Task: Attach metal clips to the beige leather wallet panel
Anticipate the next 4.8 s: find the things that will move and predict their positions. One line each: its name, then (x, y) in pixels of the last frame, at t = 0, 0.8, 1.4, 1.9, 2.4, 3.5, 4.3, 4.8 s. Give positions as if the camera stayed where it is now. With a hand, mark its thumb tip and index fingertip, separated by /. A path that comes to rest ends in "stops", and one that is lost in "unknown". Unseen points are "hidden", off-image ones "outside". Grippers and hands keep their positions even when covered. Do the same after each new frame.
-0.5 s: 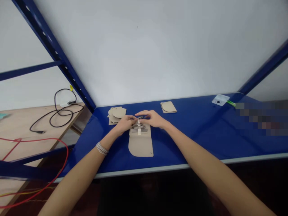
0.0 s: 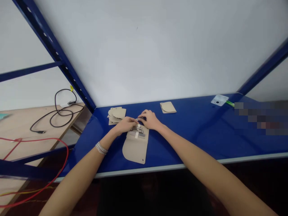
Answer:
beige leather wallet with metal pieces: (136, 143) (138, 134) (137, 134) (139, 135) (139, 134) (142, 134) (140, 124) (138, 127)
left hand: (138, 125)/(140, 126) (135, 119)/(136, 119) (137, 119)/(136, 119) (136, 118)/(137, 120) (136, 118)/(137, 119) (136, 118)/(138, 119) (136, 116)/(137, 117) (139, 117)/(138, 119)

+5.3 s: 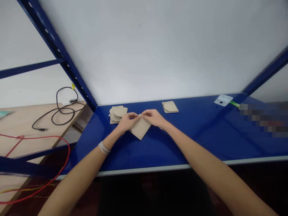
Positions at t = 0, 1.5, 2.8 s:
beige leather wallet with metal pieces: (140, 127) (140, 127) (133, 116)
right hand: (142, 116)/(141, 117) (141, 115)/(140, 118) (134, 125)/(139, 121)

